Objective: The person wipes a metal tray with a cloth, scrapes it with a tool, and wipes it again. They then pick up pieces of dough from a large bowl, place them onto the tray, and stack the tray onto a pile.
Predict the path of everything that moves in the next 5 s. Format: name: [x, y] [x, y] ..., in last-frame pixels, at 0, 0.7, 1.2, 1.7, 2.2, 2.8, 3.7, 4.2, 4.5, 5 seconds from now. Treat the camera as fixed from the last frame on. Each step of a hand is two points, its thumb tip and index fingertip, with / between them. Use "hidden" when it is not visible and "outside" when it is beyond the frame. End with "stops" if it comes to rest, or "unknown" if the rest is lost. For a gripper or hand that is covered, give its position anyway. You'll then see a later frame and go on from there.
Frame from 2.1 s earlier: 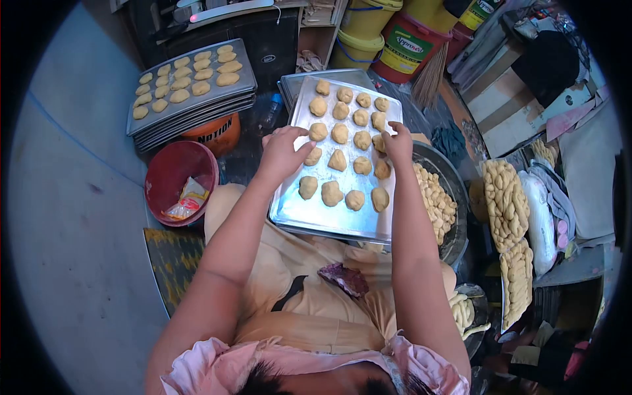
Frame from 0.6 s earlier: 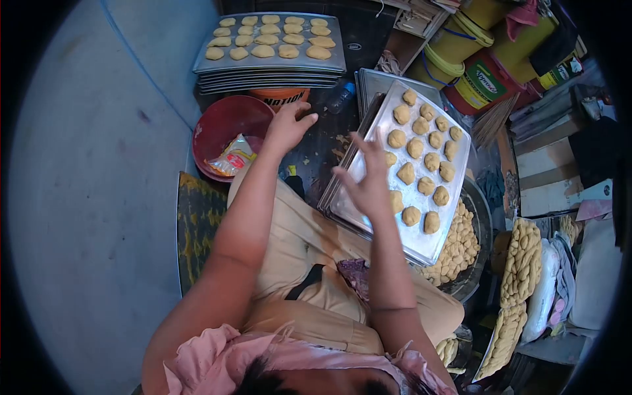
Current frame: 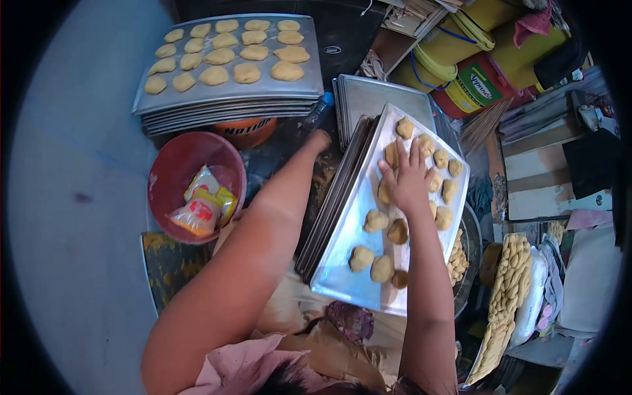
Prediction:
metal tray of dough balls: [395, 207] [395, 173] [397, 176] [402, 186] [394, 239] [394, 239] [394, 239] hidden hidden hidden
empty metal baking tray: [380, 101] [380, 101] [384, 98] [414, 73] [493, 98] [470, 265] [539, 297] [426, 278] [410, 251] [412, 258]
left hand: [327, 139]/[326, 140] [356, 132]/[342, 137] [348, 116]/[343, 119] [383, 80]/[387, 77] [442, 154]/[464, 127] [481, 254]/[503, 202] [279, 166]/[254, 134] [358, 240]/[350, 222] [343, 228]/[339, 217] [343, 238]/[339, 225]
right hand: [379, 164]/[402, 139] [367, 171]/[392, 143] [369, 171]/[392, 144] [371, 170]/[393, 143] [480, 98]/[468, 100] [471, 324]/[472, 296] [503, 350]/[518, 327] [385, 312]/[378, 298] [443, 273]/[463, 261] [564, 289]/[587, 285]

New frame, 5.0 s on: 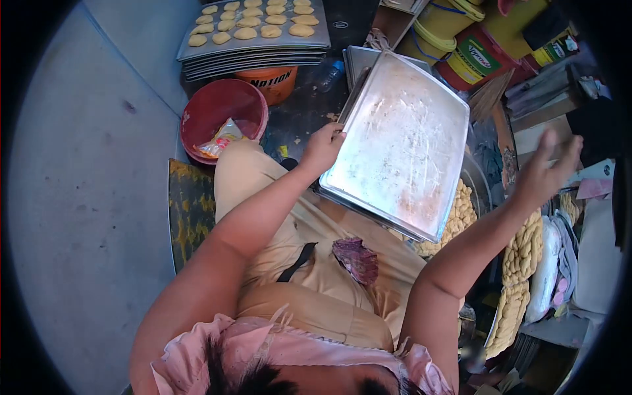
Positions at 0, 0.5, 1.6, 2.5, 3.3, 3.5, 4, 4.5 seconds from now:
empty metal baking tray: [403, 143] [397, 138] [397, 130] [427, 161] [406, 140] [401, 138] stops
left hand: [344, 135]/[342, 129] [313, 95]/[311, 95] [308, 98]/[306, 95] [353, 204]/[365, 183] [356, 137]/[347, 110] [353, 137]/[346, 111] [357, 123]/[349, 106] [361, 124]/[351, 103]
right hand: [544, 126]/[576, 134] [390, 111]/[417, 103] [390, 109]/[414, 100] [371, 209]/[374, 199] [387, 191]/[387, 167] [399, 119]/[397, 101] [408, 218]/[403, 192] [430, 103]/[432, 88]

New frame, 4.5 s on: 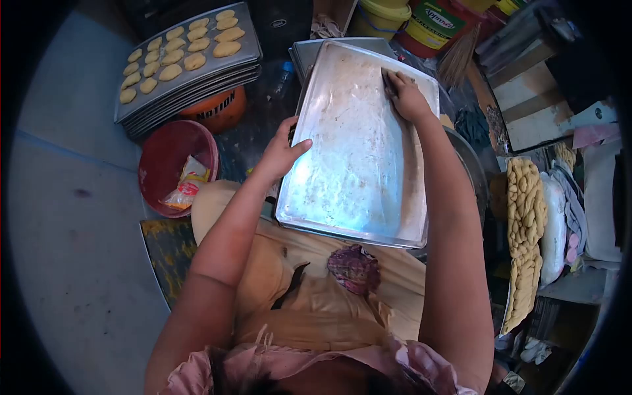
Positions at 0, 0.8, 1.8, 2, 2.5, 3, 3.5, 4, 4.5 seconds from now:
purple-red cloth: [354, 270] [354, 270] [354, 270] [354, 270] [354, 270] [354, 270] [354, 270] [343, 282] [375, 259]
left hand: [311, 142]/[297, 118] [310, 139]/[298, 115] [307, 134]/[302, 117] [304, 132]/[301, 119] [288, 130]/[300, 123] [292, 137]/[300, 132] [252, 111]/[267, 116] [240, 139]/[231, 130] [285, 179]/[283, 181]
right hand: [391, 89]/[389, 71] [407, 103]/[415, 90] [362, 135]/[357, 104] [355, 249]/[350, 215] [330, 121]/[342, 96] [322, 120]/[335, 103] [268, 135]/[258, 115] [324, 286]/[314, 275] [386, 286]/[384, 270]

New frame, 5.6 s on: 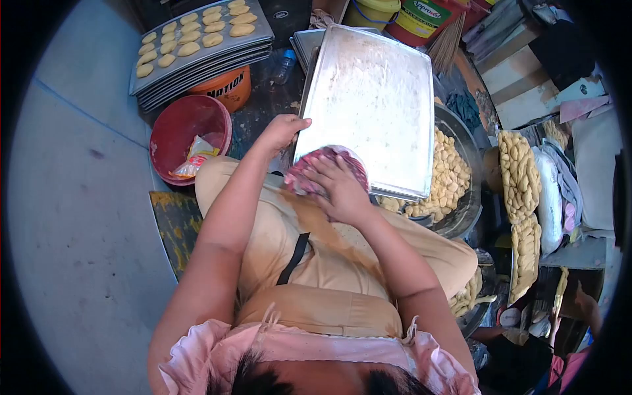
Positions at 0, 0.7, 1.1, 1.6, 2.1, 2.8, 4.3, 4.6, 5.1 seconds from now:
empty metal baking tray: [369, 109] [365, 106] [357, 104] [371, 99] [363, 104] [369, 102] [368, 108] [372, 104] [375, 107]
purple-red cloth: [324, 172] [421, 125] [418, 60] [267, 75] [389, 63] [330, 68] [343, 71] [327, 153] [346, 212]
left hand: [311, 120]/[304, 131] [321, 111]/[305, 104] [321, 111]/[305, 98] [319, 107]/[305, 97] [317, 107]/[307, 100] [320, 114]/[307, 98] [322, 116]/[309, 98] [305, 106]/[311, 94] [343, 124]/[328, 93]
right hand: [318, 195]/[308, 170] [410, 116]/[424, 105] [395, 39]/[410, 39] [269, 63]/[271, 48] [370, 56]/[375, 47] [309, 64]/[316, 46] [327, 72]/[332, 51] [328, 167]/[317, 135] [397, 195]/[401, 172]

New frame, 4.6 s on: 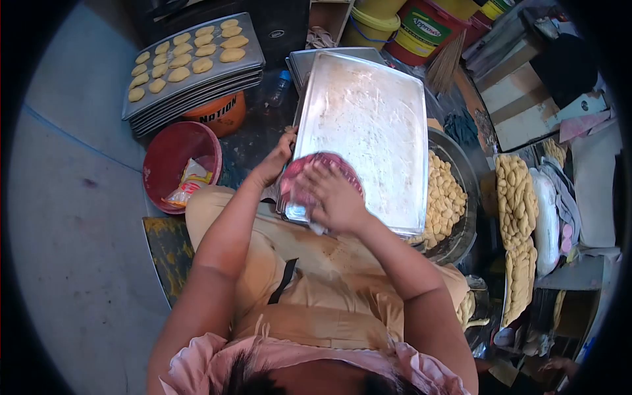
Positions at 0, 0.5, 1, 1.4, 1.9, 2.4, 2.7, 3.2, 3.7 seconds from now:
purple-red cloth: [318, 185] [335, 244] stops
left hand: [291, 146]/[300, 129] [330, 166]/[315, 132] [285, 137]/[261, 123] [306, 146]/[297, 130] [308, 148]/[300, 132] [357, 159]/[355, 126] [435, 281]/[441, 265] outside/[383, 393] [174, 181]/[168, 180]
right hand: [313, 210]/[302, 177] [379, 246]/[386, 219] [441, 186]/[449, 181] [421, 188]/[419, 176] [471, 126]/[515, 113] [440, 161]/[454, 147] [466, 196]/[470, 191] [313, 177]/[315, 152] [219, 239]/[208, 221]

